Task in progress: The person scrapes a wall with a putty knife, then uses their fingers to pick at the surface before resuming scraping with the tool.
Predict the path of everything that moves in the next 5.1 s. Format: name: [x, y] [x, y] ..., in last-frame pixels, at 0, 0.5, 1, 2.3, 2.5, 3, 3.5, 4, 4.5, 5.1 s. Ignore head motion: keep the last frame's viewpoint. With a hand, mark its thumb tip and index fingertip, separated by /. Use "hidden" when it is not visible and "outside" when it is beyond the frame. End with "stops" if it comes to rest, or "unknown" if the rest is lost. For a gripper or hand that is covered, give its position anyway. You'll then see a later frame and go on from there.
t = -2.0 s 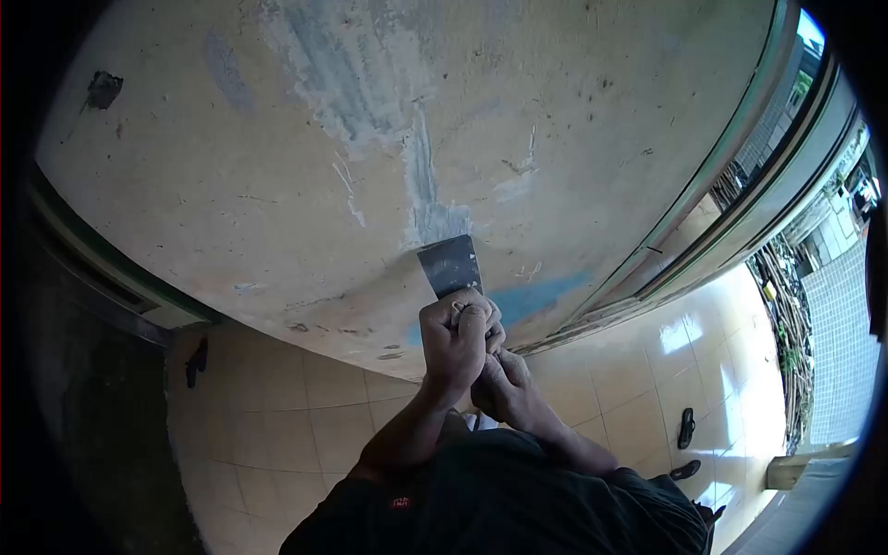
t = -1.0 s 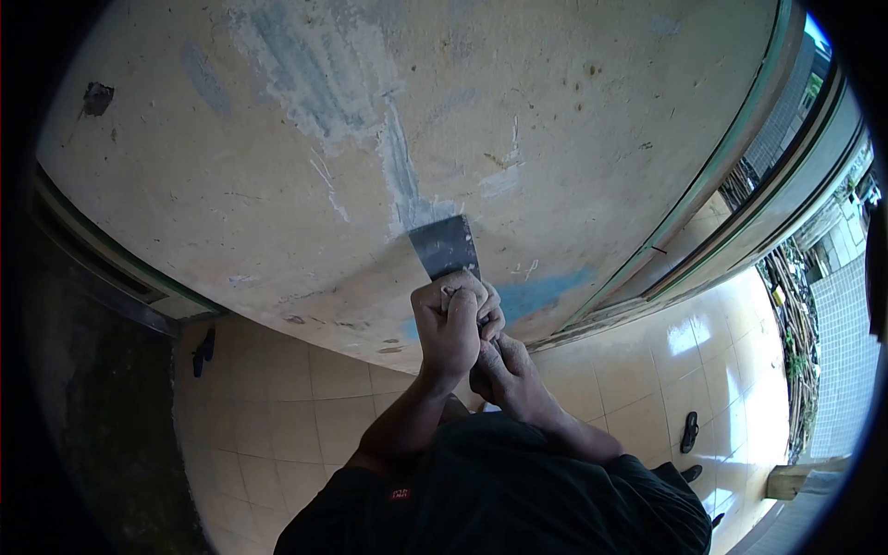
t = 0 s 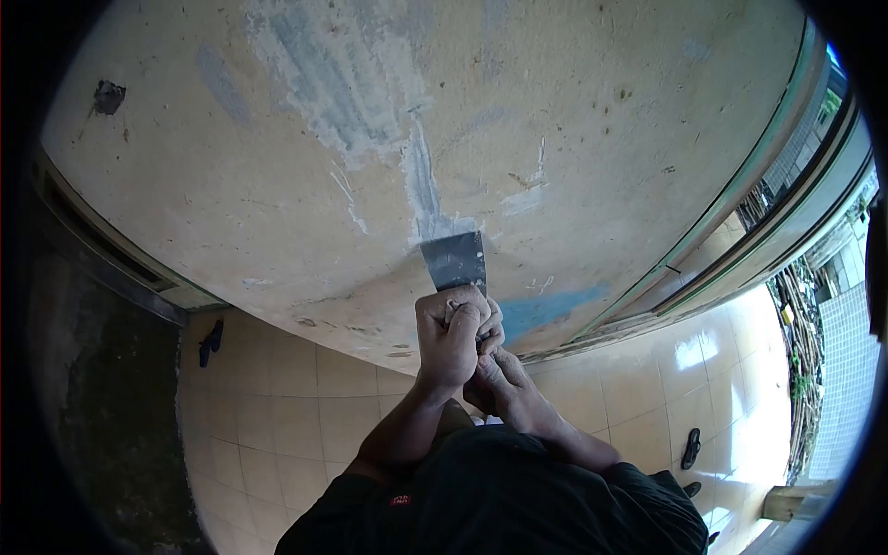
putty knife with red and black handle: [461, 289] [462, 297] [459, 289] [461, 295] [458, 298] [458, 293] [457, 292] [455, 285] [460, 279] [436, 327]
left hand: [476, 303]/[478, 330] [477, 312]/[481, 337] [474, 309]/[477, 332] [482, 309]/[485, 332] [475, 314]/[476, 338] [474, 311]/[473, 337] [474, 306]/[476, 333] [470, 303]/[470, 333] [475, 293]/[481, 324] [438, 334]/[441, 361]
right hand: [480, 358]/[470, 379] [482, 365]/[475, 381] [479, 363]/[473, 379] [479, 369]/[467, 376] [476, 380]/[464, 367] [477, 366]/[465, 369] [474, 366]/[464, 374] [469, 371]/[457, 370] [473, 375]/[461, 374] [457, 401]/[476, 391]

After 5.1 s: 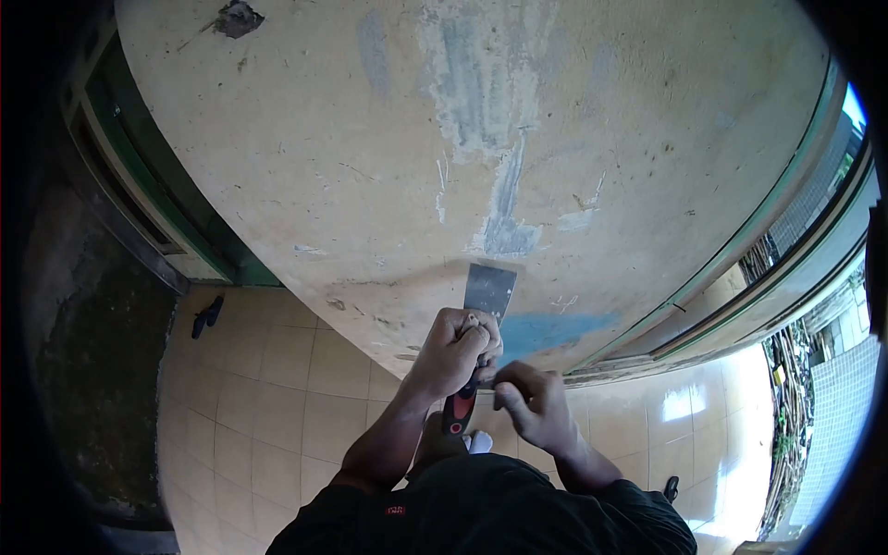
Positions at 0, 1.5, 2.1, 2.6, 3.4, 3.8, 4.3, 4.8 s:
putty knife with red and black handle: [481, 319] [492, 369] [542, 317] [546, 315] [549, 310] stops
left hand: [481, 326]/[481, 350] [503, 437]/[498, 424] [541, 367]/[546, 372] [532, 361]/[535, 378] [537, 357]/[543, 376] [536, 356]/[545, 375] [537, 353]/[542, 372] [539, 348]/[545, 369]
right hand: [486, 391]/[500, 387] [574, 313]/[557, 299] [556, 287]/[519, 305] [563, 291]/[547, 278] [544, 298]/[566, 259] [546, 295]/[568, 256] [547, 297]/[554, 266] [549, 286]/[551, 260]

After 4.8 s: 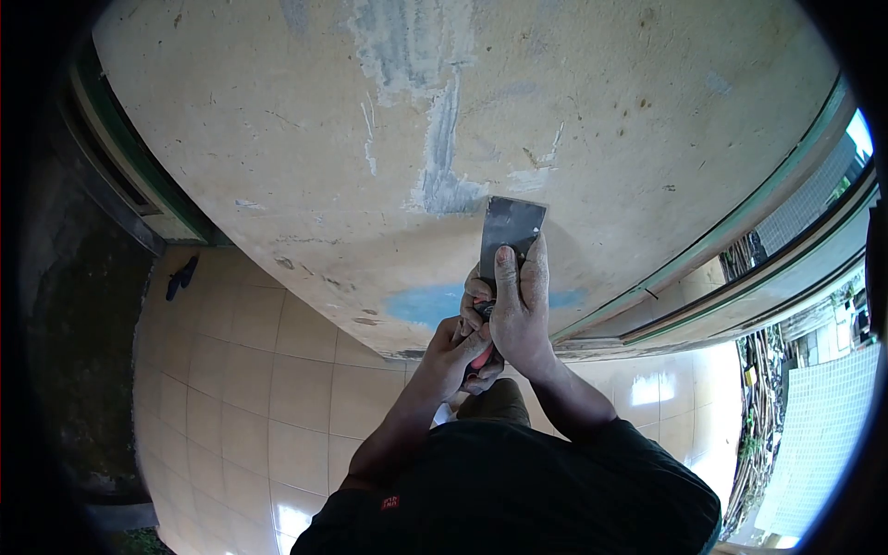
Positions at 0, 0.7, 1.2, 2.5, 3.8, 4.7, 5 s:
right hand: [497, 254]/[501, 225] [499, 263]/[505, 236] [494, 256]/[509, 219] [486, 265]/[501, 230] [504, 266]/[512, 239] [506, 254]/[514, 231] [506, 262]/[521, 232]

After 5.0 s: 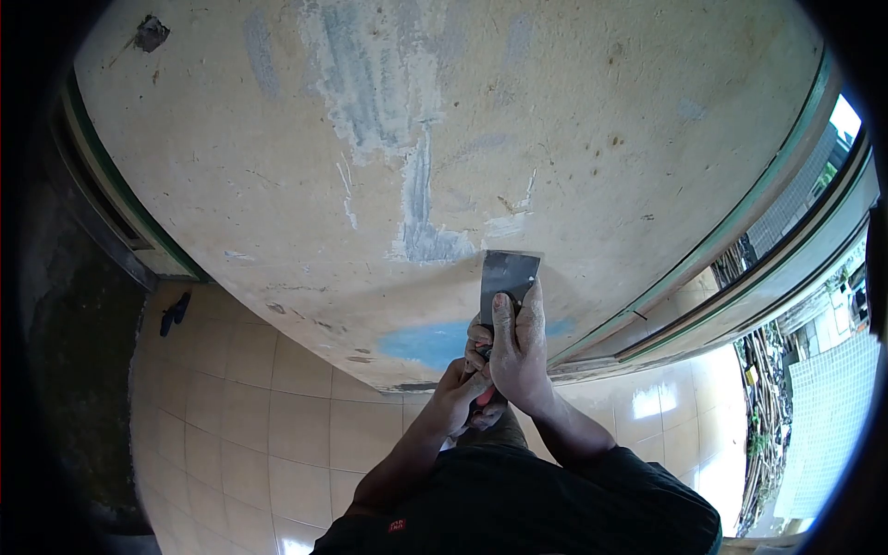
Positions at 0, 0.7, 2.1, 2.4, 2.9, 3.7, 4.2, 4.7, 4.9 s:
left hand: [486, 363]/[494, 384] [486, 362]/[492, 385] [478, 366]/[484, 386] [477, 362]/[484, 383] [474, 365]/[477, 392] [477, 364]/[487, 388] [475, 368]/[490, 388] [493, 368]/[502, 389] [498, 370]/[505, 388]
right hand: [490, 303]/[504, 272] [490, 304]/[500, 276] [485, 297]/[491, 271] [482, 299]/[503, 261] [479, 298]/[483, 277] [477, 296]/[484, 273] [475, 301]/[479, 296] [492, 302]/[492, 290] [497, 305]/[498, 296]

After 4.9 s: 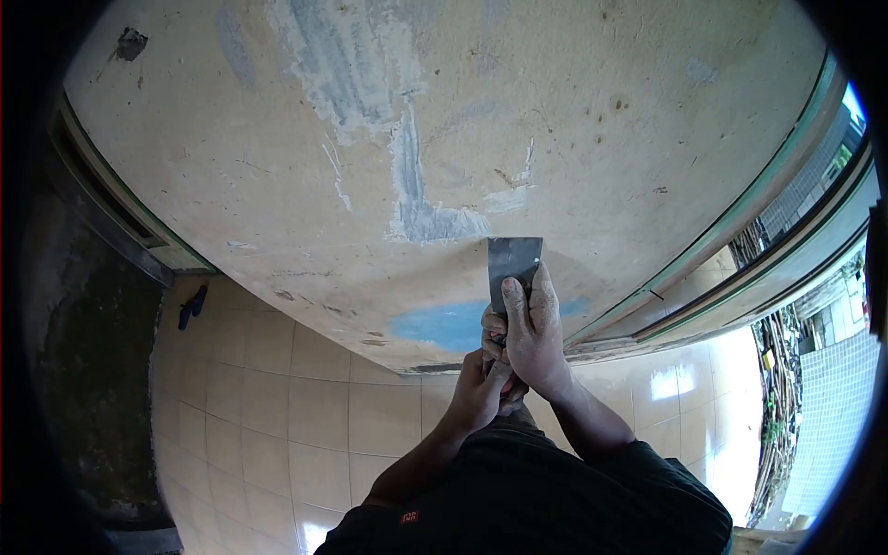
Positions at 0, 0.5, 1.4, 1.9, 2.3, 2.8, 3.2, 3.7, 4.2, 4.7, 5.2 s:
putty knife with red and black handle: [509, 304] [453, 304] [450, 307] [496, 304] [474, 307] [534, 306] [598, 316] [467, 415] [463, 437] [498, 369] [502, 303]
left hand: [507, 353]/[515, 372] [461, 358]/[473, 383] [468, 358]/[492, 374] [515, 350]/[533, 372] [491, 353]/[522, 355] [535, 346]/[558, 357] [581, 356]/[587, 380] [458, 471]/[453, 466] [444, 497]/[450, 486] [491, 439]/[485, 430] [502, 376]/[497, 371]
right hand: [504, 285]/[505, 276] [445, 292]/[444, 274] [437, 300]/[443, 283] [489, 290]/[487, 284] [469, 295]/[469, 278] [532, 285]/[526, 287] [600, 292]/[593, 294] [465, 403]/[471, 402] [448, 442]/[466, 422] [511, 353]/[499, 350] [510, 281]/[497, 272]

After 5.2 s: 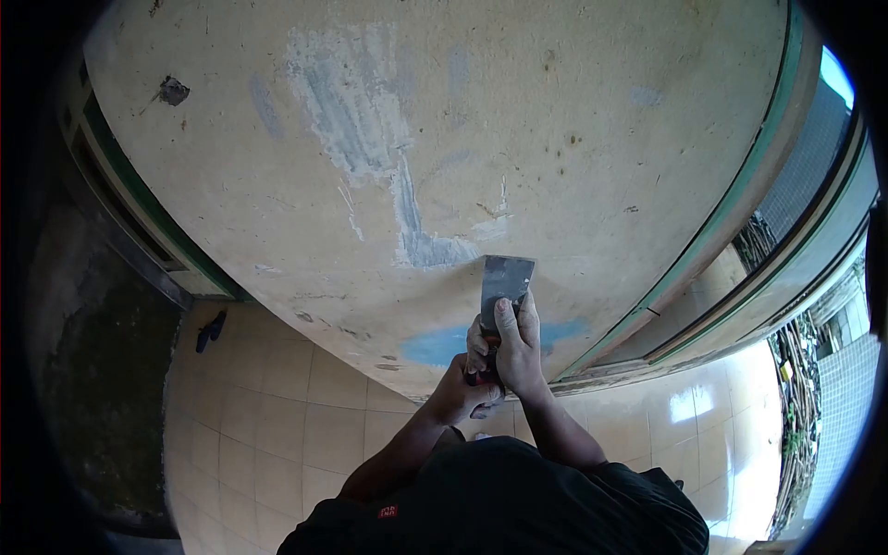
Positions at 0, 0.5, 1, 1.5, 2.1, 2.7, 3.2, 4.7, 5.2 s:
putty knife with red and black handle: [497, 321] [510, 323] [513, 319] [515, 324] [519, 322] [519, 313] [519, 322] [509, 327] [483, 328]
left hand: [500, 388]/[495, 383] [519, 392]/[510, 388] [524, 390]/[512, 388] [522, 391]/[513, 386] [526, 394]/[519, 389] [524, 387]/[517, 382] [528, 389]/[521, 383] [511, 393]/[502, 386] [485, 400]/[487, 387]
right hand: [500, 299]/[490, 293] [505, 306]/[503, 291] [509, 301]/[509, 285] [511, 302]/[513, 282] [515, 303]/[515, 287] [515, 296]/[517, 279] [514, 300]/[512, 288] [505, 320]/[500, 322] [489, 310]/[464, 308]

